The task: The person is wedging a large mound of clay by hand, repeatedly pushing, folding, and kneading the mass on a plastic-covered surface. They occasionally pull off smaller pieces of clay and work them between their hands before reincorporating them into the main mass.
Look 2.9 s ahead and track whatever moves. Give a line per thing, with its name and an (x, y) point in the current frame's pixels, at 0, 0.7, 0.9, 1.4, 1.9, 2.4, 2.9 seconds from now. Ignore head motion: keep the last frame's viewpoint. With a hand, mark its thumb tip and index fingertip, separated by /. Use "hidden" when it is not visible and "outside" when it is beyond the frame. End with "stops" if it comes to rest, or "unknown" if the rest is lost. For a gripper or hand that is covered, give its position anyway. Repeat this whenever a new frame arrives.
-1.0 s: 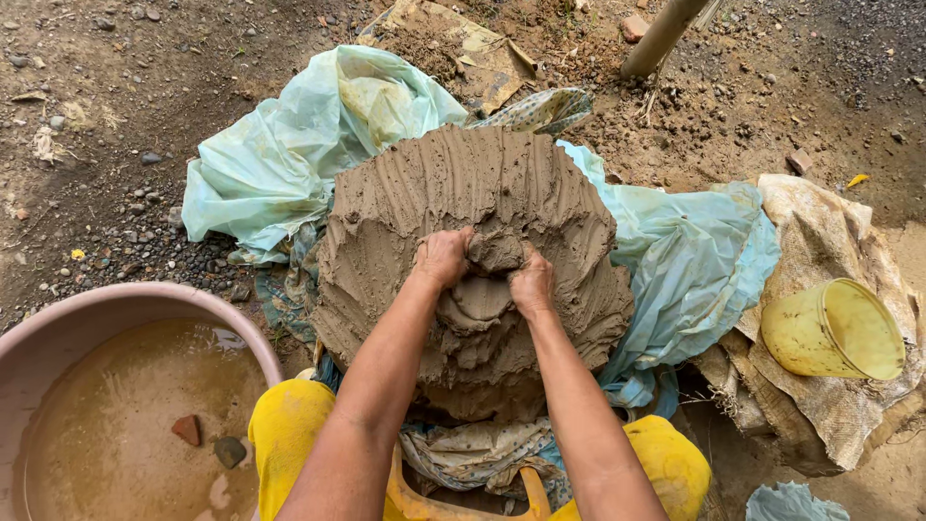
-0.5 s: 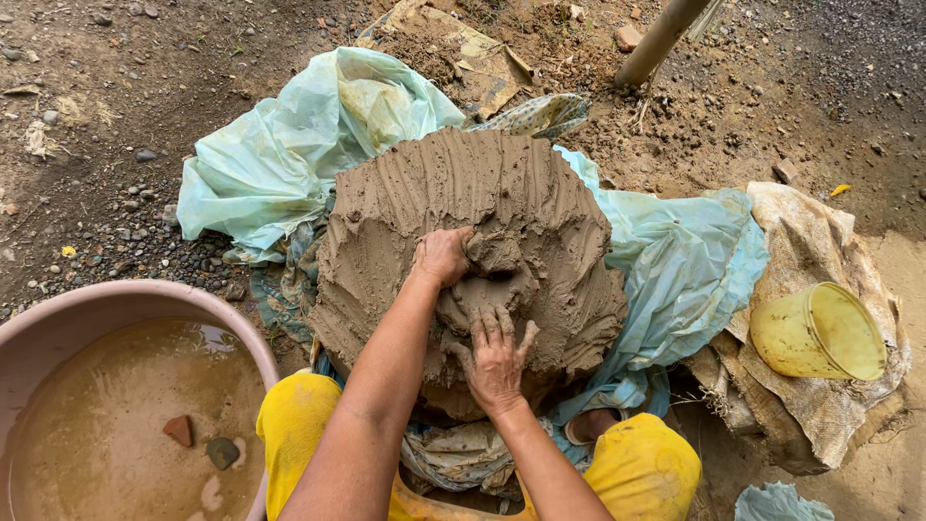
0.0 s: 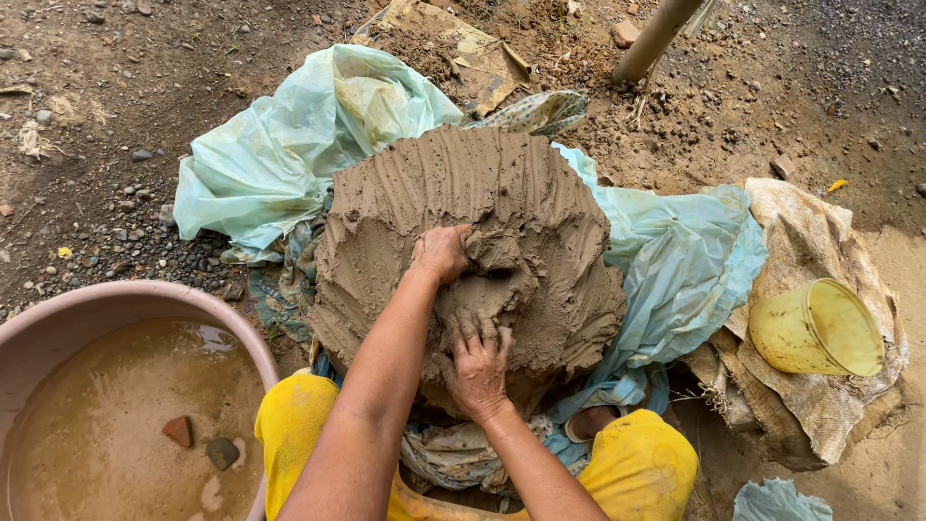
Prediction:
lump of wet brown clay: (492, 252) (494, 249) (494, 247) (493, 243) (493, 249) (496, 280) (487, 302)
left hand: (447, 254)/(468, 225) (446, 252)/(467, 224) (447, 253)/(469, 225) (457, 248)/(468, 220) (446, 251)/(465, 224) (458, 309)/(473, 258) (450, 296)/(474, 271)
right hand: (440, 353)/(453, 315) (457, 346)/(464, 321) (476, 401)/(472, 385) (566, 285)/(565, 271) (472, 346)/(479, 322) (502, 302)/(521, 272) (518, 322)/(513, 275)

